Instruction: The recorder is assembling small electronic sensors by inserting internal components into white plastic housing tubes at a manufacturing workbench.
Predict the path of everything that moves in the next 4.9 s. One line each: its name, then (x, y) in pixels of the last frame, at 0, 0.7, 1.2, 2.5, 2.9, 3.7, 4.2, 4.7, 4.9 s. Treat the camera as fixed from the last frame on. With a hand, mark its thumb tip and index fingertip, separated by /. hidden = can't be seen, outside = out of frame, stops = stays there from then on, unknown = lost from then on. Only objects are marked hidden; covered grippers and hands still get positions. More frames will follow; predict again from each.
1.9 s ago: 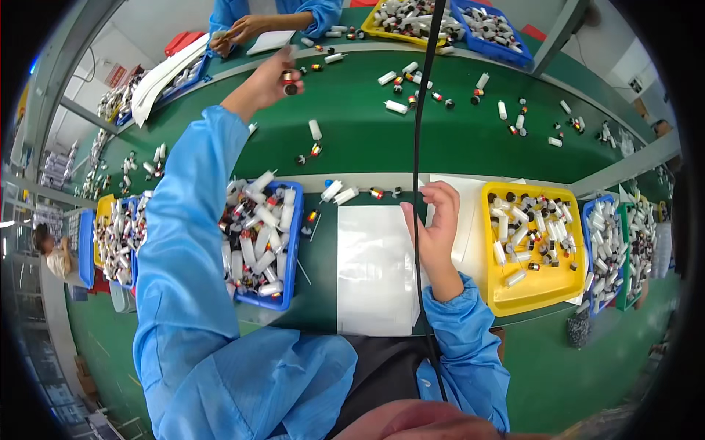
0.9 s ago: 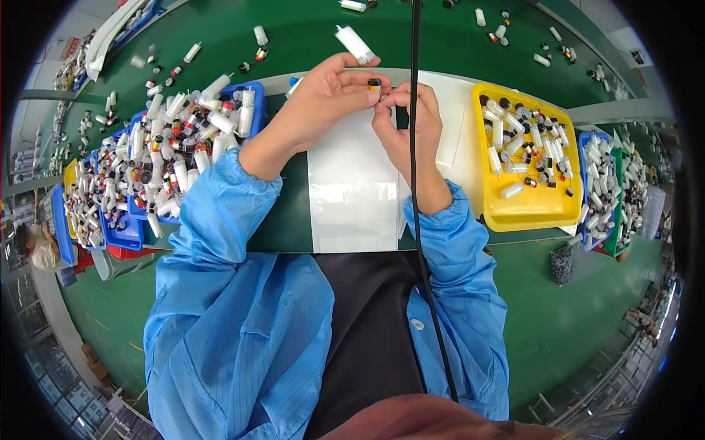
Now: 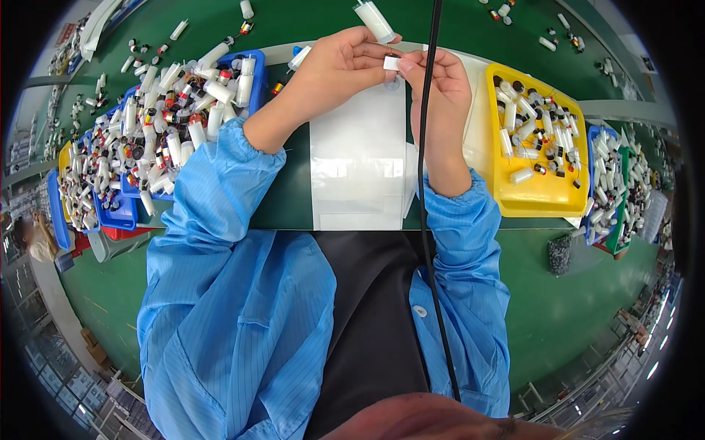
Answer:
white tube sensor assembly: (376, 23) (381, 24) (351, 29) hidden hidden hidden hidden hidden hidden
white tube sensor assembly: hidden hidden hidden outside (376, 100) (330, 17) (340, 19) (351, 31) (353, 36)
small white sticker strip: hidden hidden hidden hidden hidden (374, 53) (409, 53) (420, 45) (414, 45)
small white sticker strip: hidden hidden hidden hidden hidden (432, 23) (458, 40) (474, 28) (464, 30)
left hand: (392, 73)/(399, 39) (387, 66)/(392, 36) (348, 13)/outside outside (403, 77)/(397, 108) (339, 25)/(366, 15) (377, 50)/(381, 25) (384, 56)/(393, 35) (385, 55)/(391, 37)
right hand: (411, 67)/(423, 54) (407, 66)/(427, 53) (410, 86)/(405, 77) (400, 217)/(397, 205) (419, 228)/(425, 221) (361, 84)/(412, 34) (392, 79)/(449, 47) (406, 68)/(465, 36) (395, 72)/(450, 38)

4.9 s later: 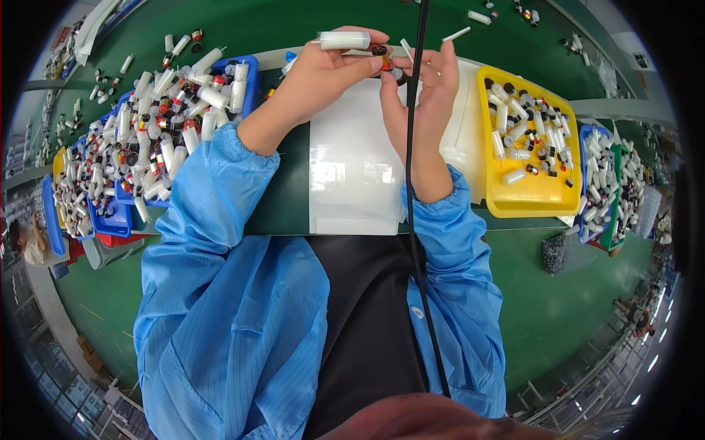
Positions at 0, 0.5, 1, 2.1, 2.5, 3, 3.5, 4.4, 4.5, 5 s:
white tube sensor assembly: (346, 41) (334, 63) (323, 55) (342, 62) (349, 65) (345, 58) (345, 58) (329, 69) (332, 67) (289, 69)
small white sticker strip: (407, 49) (402, 50) (397, 51) (407, 64) (416, 63) (412, 67) (398, 67) hidden hidden hidden
small white sticker strip: (456, 34) (450, 38) (411, 27) (451, 33) (471, 39) (461, 38) (446, 26) (399, 19) (420, 12) (416, 23)
left hand: (377, 60)/(383, 41) (371, 76)/(374, 71) (343, 62)/(351, 49) (375, 74)/(380, 56) (378, 78)/(385, 61) (377, 71)/(384, 52) (377, 73)/(388, 55) (355, 81)/(361, 70) (352, 75)/(359, 65) (324, 72)/(332, 46)
right hand: (388, 76)/(442, 42) (385, 83)/(414, 60) (379, 83)/(414, 39) (390, 84)/(437, 45) (396, 83)/(457, 47) (390, 84)/(448, 48) (412, 75)/(443, 34) (372, 85)/(389, 42) (381, 86)/(421, 29) (355, 85)/(406, 33)

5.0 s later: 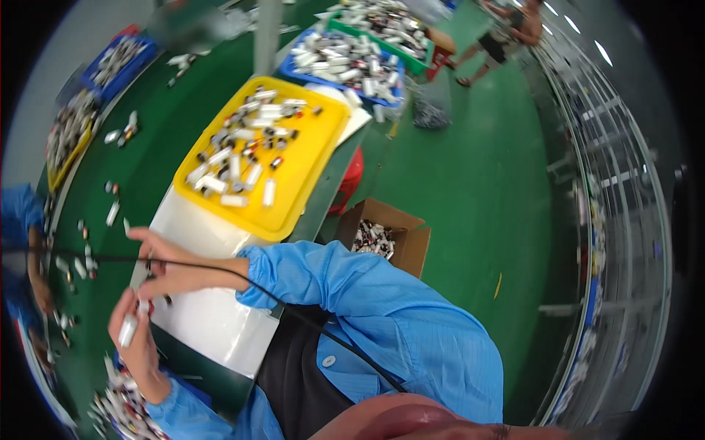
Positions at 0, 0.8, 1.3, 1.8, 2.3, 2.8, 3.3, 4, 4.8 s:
white tube sensor assembly: hidden hidden (68, 314) (63, 322) (107, 281) (110, 275) (126, 284) (145, 293) hidden
small white sticker strip: (127, 227) (154, 253) (148, 250) (142, 246) (136, 242) (143, 258) (151, 276) hidden hidden
left hand: (138, 311)/(127, 289) (78, 331)/(74, 335) (69, 316)/(73, 324) (80, 337)/(74, 313) (136, 278)/(129, 256) (137, 278)/(128, 257) (147, 281)/(142, 259) (154, 284)/(148, 265) (69, 359)/(63, 352)
right hand: (151, 300)/(134, 235) (164, 255)/(163, 252) (155, 285)/(160, 279) (157, 305)/(139, 267) (160, 288)/(147, 265) (161, 280)/(148, 255) (155, 264)/(152, 265) (156, 271)/(154, 263) (253, 364)/(234, 361)

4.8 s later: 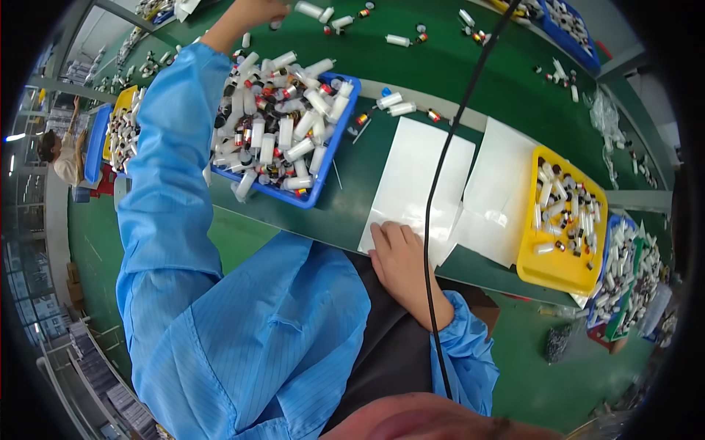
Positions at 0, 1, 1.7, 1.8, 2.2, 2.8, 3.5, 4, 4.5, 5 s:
white tube sensor assembly: hidden hidden (410, 162) (408, 162) (429, 174) (441, 116) (444, 84) (469, 109) (432, 93) (439, 77)
small white sticker strip: hidden hidden hidden hidden hidden (494, 129) (487, 128) (469, 135) (456, 139) (467, 137)
small white sticker strip: hidden hidden hidden hidden hidden (509, 122) (512, 111) (492, 121) (492, 118) (492, 115)
left hand: (282, 13)/(285, 4) outside (413, 165)/(419, 156) (413, 166)/(418, 156) (434, 182)/(440, 175) (449, 101)/(464, 106) (437, 84)/(450, 81) (450, 100)/(468, 106) (437, 119)/(457, 108) (449, 119)/(458, 102)
right hand: (377, 251)/(377, 230) (350, 247)/(360, 241) (356, 254)/(366, 250) (356, 256)/(365, 253) (377, 263)/(383, 260) (464, 153)/(505, 137) (476, 135)/(510, 121) (456, 141)/(493, 131) (448, 144)/(470, 135) (455, 140)/(480, 133)

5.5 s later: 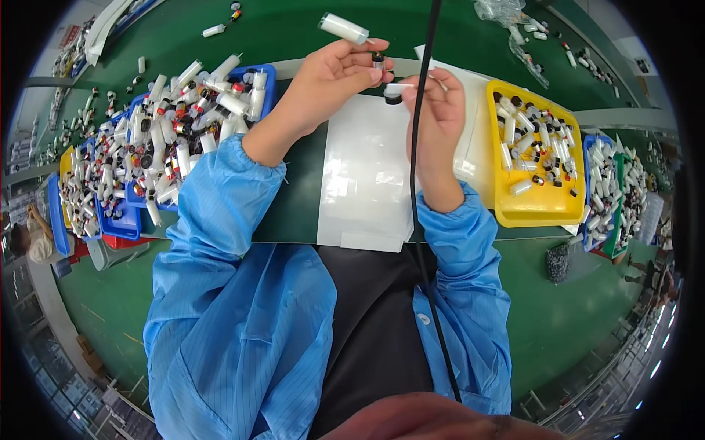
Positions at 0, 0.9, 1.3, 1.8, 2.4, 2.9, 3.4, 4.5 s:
white tube sensor assembly: (345, 30) (364, 75) (363, 82) (359, 83) (359, 25) (251, 20) stops
white tube sensor assembly: (214, 31) (214, 31) (214, 31) (214, 31) (214, 31) (184, 45) outside (367, 36)
small white sticker strip: (400, 87) (391, 79) (399, 75) (397, 73) hidden hidden hidden hidden
small white sticker strip: (423, 55) (422, 56) (422, 55) (427, 50) (424, 67) (415, 86) (429, 38) (393, 85)
left hand: (377, 72)/(384, 48) (386, 87)/(397, 64) (387, 81)/(399, 65) (388, 82)/(400, 63) (350, 19)/outside (180, 54)/(180, 45) outside (375, 74)/(398, 56)
right hand: (407, 93)/(430, 69) (404, 82)/(427, 66) (400, 83)/(428, 66) (405, 83)/(429, 62) (431, 80)/(431, 76) (416, 88)/(422, 89) (367, 102)/(427, 51) (411, 88)/(403, 84)

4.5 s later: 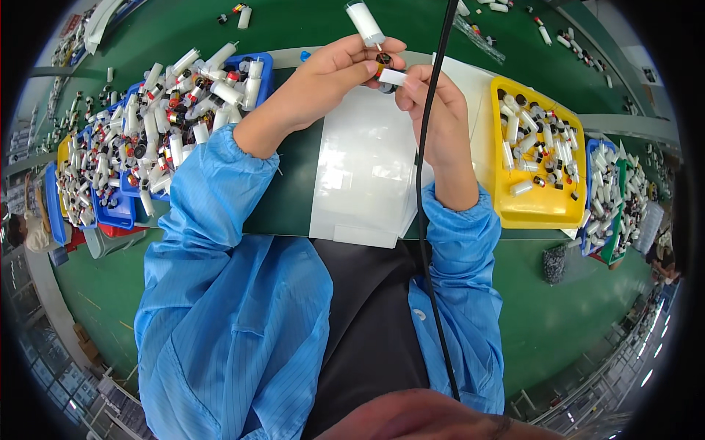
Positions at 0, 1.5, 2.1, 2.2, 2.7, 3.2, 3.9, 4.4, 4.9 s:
white tube sensor assembly: (366, 24) (374, 25) (394, 43) (392, 44) (390, 48) (355, 64) (339, 44) (348, 56) (368, 88)
small white sticker strip: (392, 77) (414, 76) (409, 46) (414, 45) (392, 76) (384, 77) (390, 57) (391, 64) hidden
left hand: (374, 64)/(399, 47) (382, 80)/(391, 50) (386, 84)/(398, 55) (388, 83)/(400, 54) (381, 82)/(392, 54) (384, 79)/(394, 59) (376, 57)/(385, 36) (385, 66)/(394, 40) (387, 106)/(399, 79)
right hand: (412, 80)/(403, 76) (420, 79)/(423, 76) (387, 76)/(418, 59) (392, 75)/(420, 58) (406, 82)/(404, 77) (396, 79)/(398, 75) (389, 78)/(399, 69) (396, 74)/(397, 75) (373, 94)/(387, 66)

